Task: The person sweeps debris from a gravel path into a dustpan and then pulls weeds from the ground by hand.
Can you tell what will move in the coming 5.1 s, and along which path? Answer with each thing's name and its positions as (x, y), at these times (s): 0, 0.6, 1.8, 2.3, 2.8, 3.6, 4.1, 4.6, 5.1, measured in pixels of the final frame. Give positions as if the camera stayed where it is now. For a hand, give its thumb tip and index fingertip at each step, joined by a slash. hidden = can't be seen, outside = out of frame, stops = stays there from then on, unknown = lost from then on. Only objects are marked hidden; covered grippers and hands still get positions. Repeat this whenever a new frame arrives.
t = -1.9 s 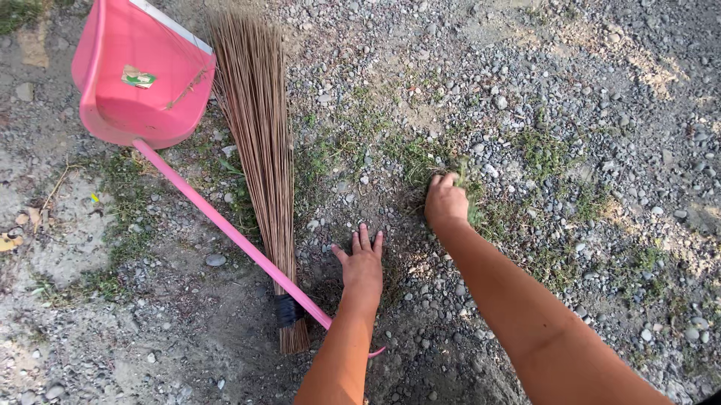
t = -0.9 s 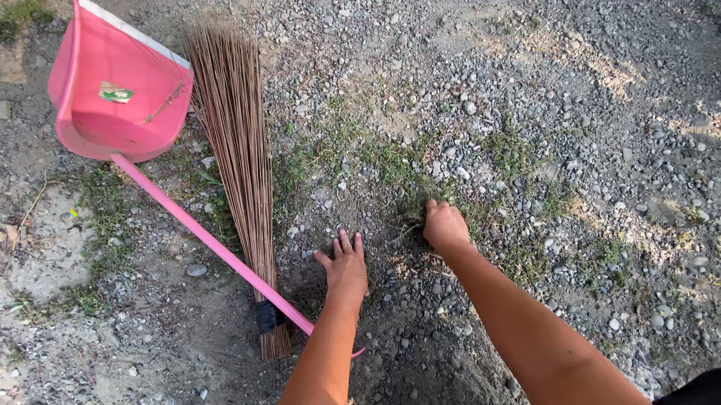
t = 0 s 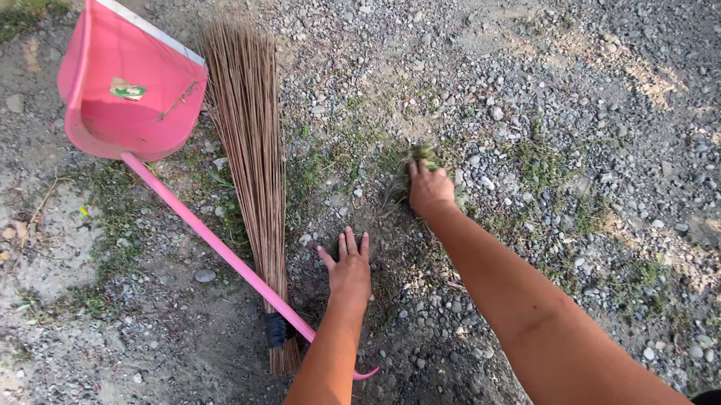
bunch of green weeds: (412, 171) (405, 210) (411, 253) (419, 272) (456, 251) (473, 237) (472, 243) (471, 254) (423, 272)
left hand: (368, 299)/(365, 234) (366, 298)/(365, 234) (326, 264)/(323, 229) (370, 277)/(357, 238) (394, 280)/(385, 235) (415, 279)/(408, 236) (404, 279)/(395, 233) (398, 277)/(386, 234) (345, 287)/(328, 249)
right hand: (420, 187)/(411, 162) (420, 213)/(420, 210) (416, 263)/(422, 232) (438, 283)/(433, 270) (460, 267)/(472, 232) (479, 263)/(477, 221) (491, 257)/(483, 236) (475, 289)/(476, 243) (443, 288)/(430, 260)

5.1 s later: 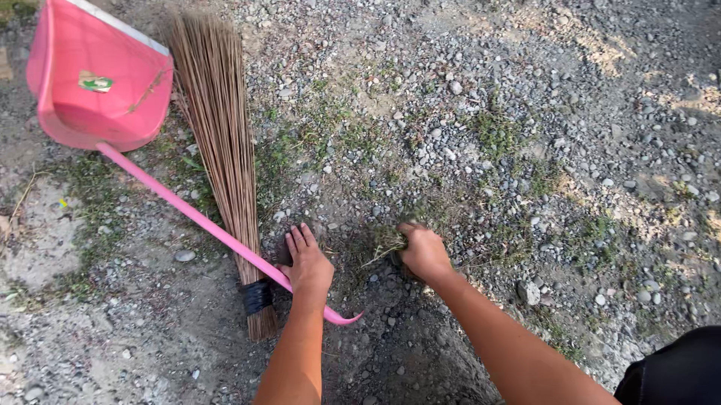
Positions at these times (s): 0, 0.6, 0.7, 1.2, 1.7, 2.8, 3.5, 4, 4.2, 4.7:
bunch of green weeds: (391, 239) (357, 260) (360, 265) (406, 236) (433, 252) (437, 215) (424, 200) (467, 165) (476, 145) (485, 135)
left hand: (319, 258)/(301, 224) (311, 268)/(292, 233) (310, 269)/(291, 234) (335, 259)/(312, 222) (388, 257)/(389, 213) (351, 254)/(339, 216) (381, 237)/(367, 201) (425, 188)/(434, 156) (429, 206)/(437, 164) (422, 203)/(437, 166)
right hand: (409, 252)/(397, 227) (366, 282)/(361, 274) (372, 290)/(370, 279) (396, 280)/(401, 240) (450, 263)/(443, 233) (434, 191)/(437, 196) (436, 210)/(429, 193) (479, 178)/(474, 158) (480, 163)/(472, 137) (491, 153)/(487, 129)

